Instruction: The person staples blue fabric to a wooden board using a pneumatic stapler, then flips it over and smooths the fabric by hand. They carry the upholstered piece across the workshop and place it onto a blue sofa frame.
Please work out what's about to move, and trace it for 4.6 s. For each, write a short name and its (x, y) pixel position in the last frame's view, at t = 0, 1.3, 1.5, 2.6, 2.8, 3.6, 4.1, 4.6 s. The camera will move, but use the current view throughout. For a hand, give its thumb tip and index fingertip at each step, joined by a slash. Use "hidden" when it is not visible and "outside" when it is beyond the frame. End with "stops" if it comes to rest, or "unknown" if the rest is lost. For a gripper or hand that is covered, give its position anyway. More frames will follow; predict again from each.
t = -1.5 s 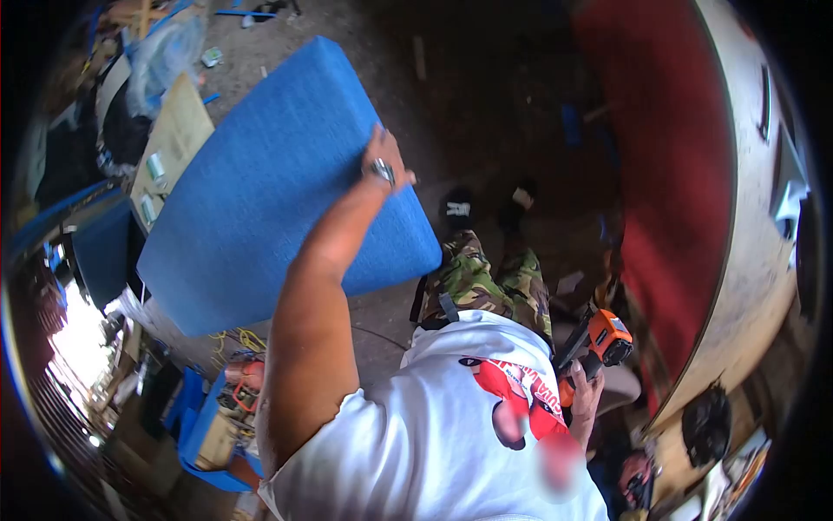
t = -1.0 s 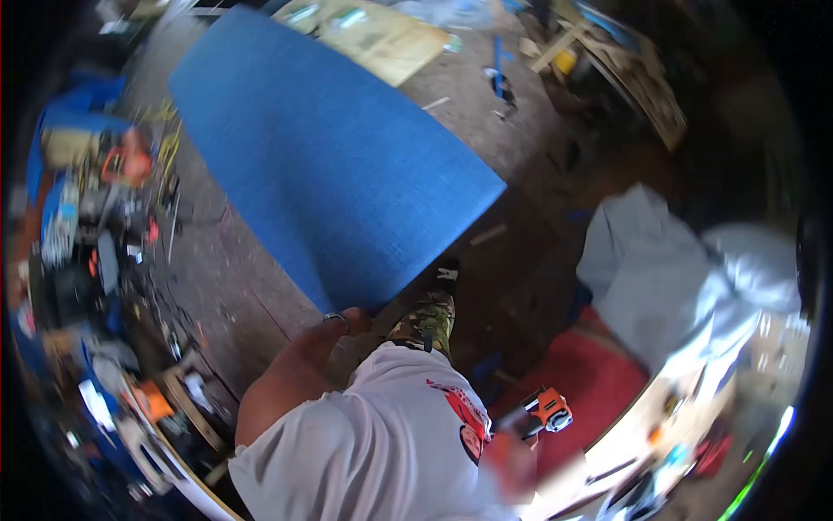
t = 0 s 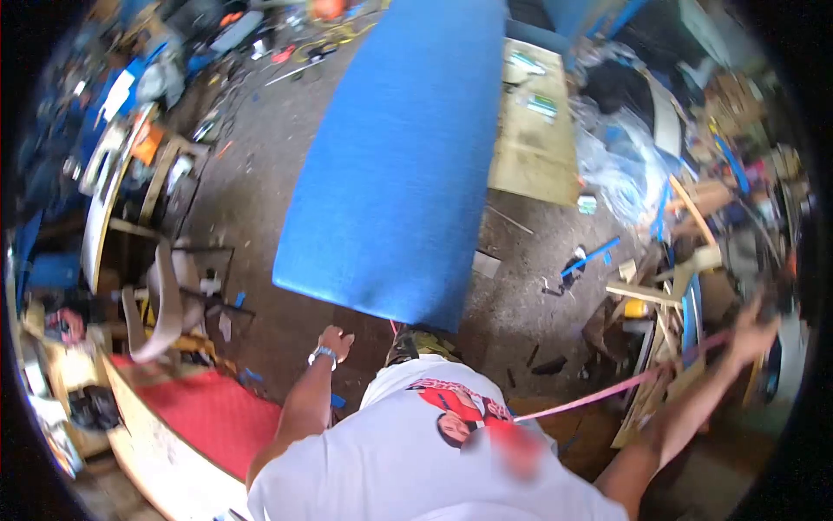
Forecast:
orange and black pneumatic stapler: (773, 300) (546, 150) (546, 147) (547, 158) stops
long blue upholstered board: (397, 163) (397, 163) (397, 163) (409, 147) (410, 151) (412, 151) (399, 130) (399, 130)
left hand: (353, 337)/(340, 329) (414, 241)/(392, 235) (394, 172)/(378, 158) (285, 199)/(284, 203) (308, 164)/(310, 166) (382, 142)/(367, 132) (466, 164)/(454, 148) (471, 167)/(472, 154)
right hand: (757, 293)/(770, 298) (537, 154)/(548, 148) (534, 154)/(547, 147) (484, 175)/(490, 184) (489, 177)/(490, 184) (499, 184)/(488, 187) (499, 182)/(489, 180) (503, 205)/(493, 207)

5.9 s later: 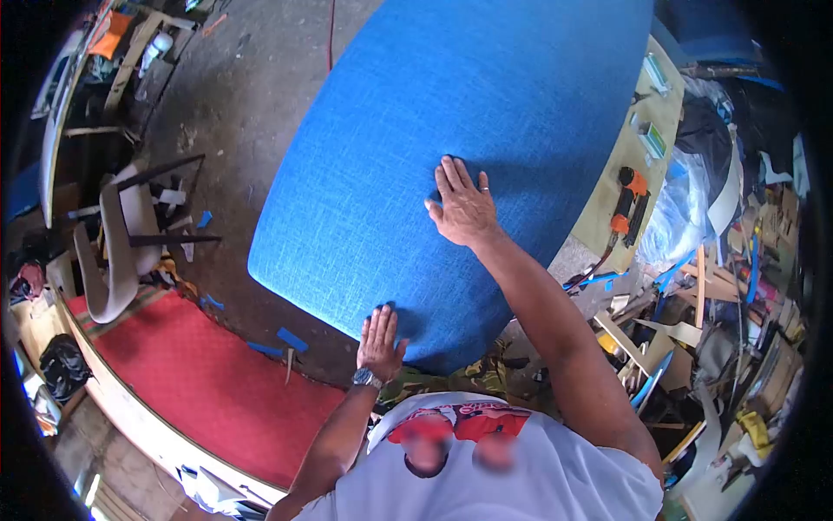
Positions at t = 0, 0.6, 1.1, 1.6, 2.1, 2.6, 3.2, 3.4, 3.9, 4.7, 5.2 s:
left hand: (405, 341)/(393, 313) (345, 356)/(339, 331) (297, 406)/(292, 395) (255, 363)/(255, 360) (242, 358)/(242, 350) (166, 292)/(169, 288) (119, 262)/(121, 252) (120, 201)/(126, 194) (150, 101)/(153, 104) outside outside
right hand: (433, 202)/(444, 168) (369, 313)/(365, 283) (391, 331)/(400, 298) (413, 355)/(438, 334) (374, 318)/(400, 294) (291, 223)/(334, 209) (294, 209)/(340, 199) (311, 206)/(353, 199) (338, 80)/(375, 91) outside outside

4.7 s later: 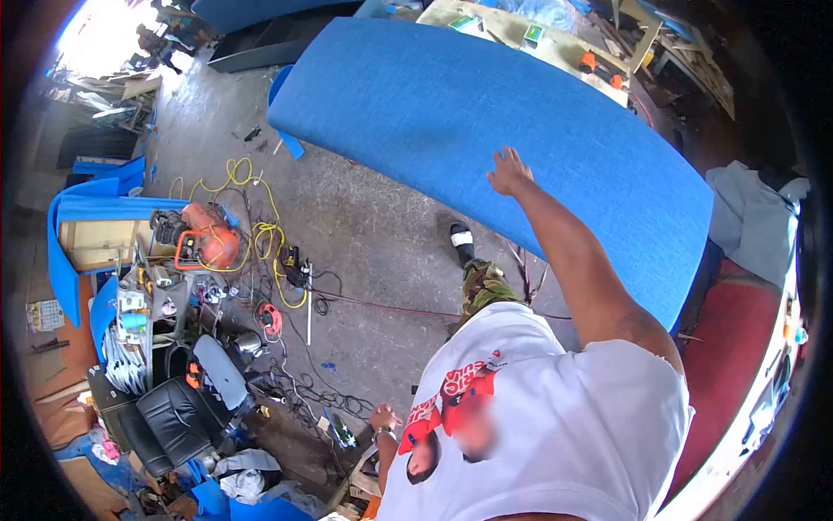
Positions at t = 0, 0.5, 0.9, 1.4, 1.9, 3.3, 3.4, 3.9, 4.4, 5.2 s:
left hand: (395, 411)/(392, 408) (379, 323)/(379, 322) (352, 264)/(352, 271) (318, 245)/(319, 247) (252, 197)/(255, 199) (293, 139)/(307, 127) (307, 140)/(321, 128) (382, 85)/(393, 74) (407, 51)/(415, 41) (413, 51)/(418, 39)
right hand: (490, 174)/(498, 152) (473, 133)/(485, 118) (432, 166)/(437, 157) (396, 91)/(410, 78) (325, 130)/(342, 133) (319, 140)/(332, 125) (335, 141)/(347, 126) (386, 96)/(390, 84) (415, 54)/(423, 45) (438, 47)/(444, 37)

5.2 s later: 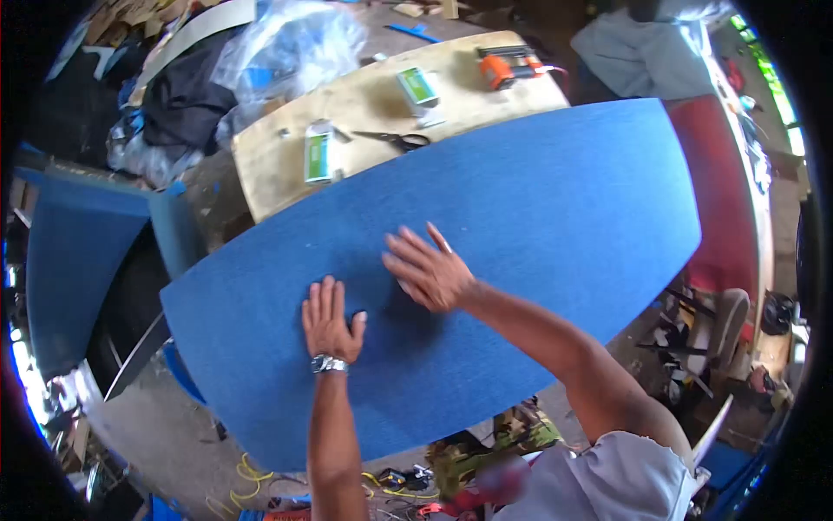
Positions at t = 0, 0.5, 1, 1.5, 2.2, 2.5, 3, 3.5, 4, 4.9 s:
orange and black pneumatic stapler: (510, 66) (510, 66) (506, 67) (521, 84) (670, 200) (666, 175) (701, 167) (696, 279) (631, 239) (635, 248)
left hand: (360, 310)/(336, 281) (425, 220)/(386, 193) (419, 217)/(379, 199) (419, 215)/(383, 194) (466, 235)/(433, 212) (576, 264)/(548, 242) (574, 256)/(549, 232) (578, 391)/(562, 370) (536, 375)/(519, 356) (521, 294)/(511, 268)
right hand: (403, 282)/(388, 253) (522, 187)/(514, 160) (517, 82)/(505, 60) (524, 91)/(514, 85) (682, 207)/(676, 204) (681, 183)/(674, 179) (709, 175)/(706, 162) (698, 290)/(704, 271) (632, 263)/(643, 237) (533, 292)/(523, 269)

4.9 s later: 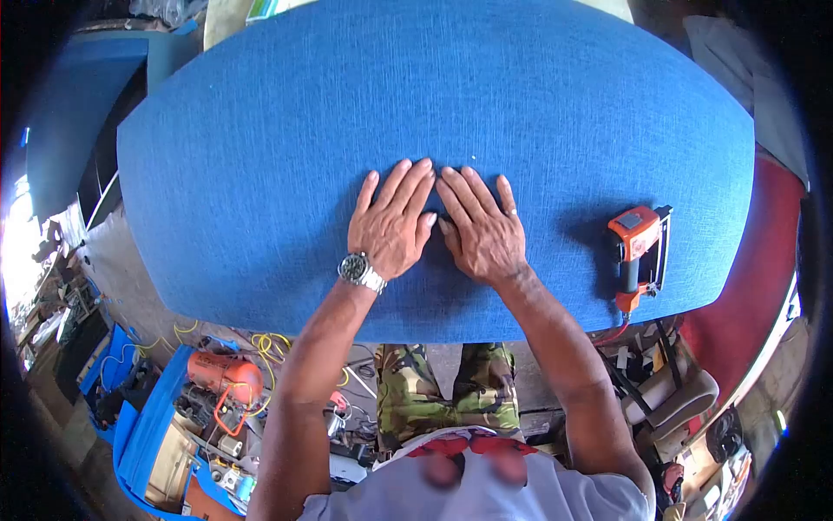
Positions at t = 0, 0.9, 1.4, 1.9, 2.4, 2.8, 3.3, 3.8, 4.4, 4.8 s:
orange and black pneumatic stapler: (638, 254) (638, 254) (638, 254) (639, 261) (654, 223) outside outside outside (523, 190) (522, 185)
left hand: (426, 216)/(427, 173) (409, 16)/outside outside outside outside outside outside outside (293, 340)/(294, 312) (328, 306)/(313, 280)
right hand: (446, 222)/(444, 183) (426, 14)/outside outside (618, 324)/(647, 296) (627, 231)/(650, 227) unknown

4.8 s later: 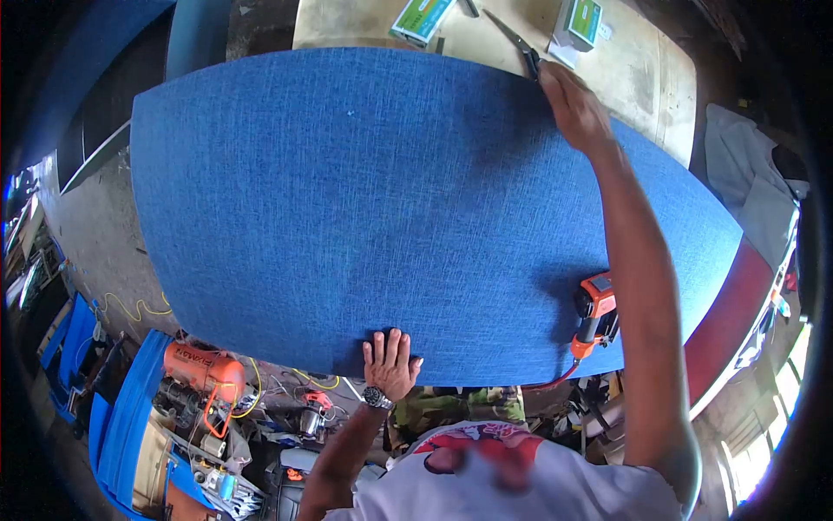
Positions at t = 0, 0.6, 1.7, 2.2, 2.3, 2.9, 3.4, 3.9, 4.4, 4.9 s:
orange and black pneumatic stapler: (597, 313) (597, 313) (597, 313) (597, 313) (597, 313) (603, 308) (640, 292) outside (546, 39) (531, 26)
left hand: (418, 361)/(406, 337) (510, 218)/(446, 170) (483, 78)/(482, 49) (457, 108)/(468, 65) (462, 94)/(473, 57) (474, 67)/(462, 54) (464, 61)/(455, 57) (458, 62)/(451, 58) (456, 62)/(449, 51) (450, 58)/(438, 13)
right hand: (551, 87)/(552, 76) (536, 77)/(539, 84) (474, 141)/(484, 94) (476, 102)/(484, 64) (480, 91)/(488, 57) (588, 350)/(619, 329) (617, 305)/(638, 300) outside (527, 32)/(553, 25) (510, 19)/(537, 15)

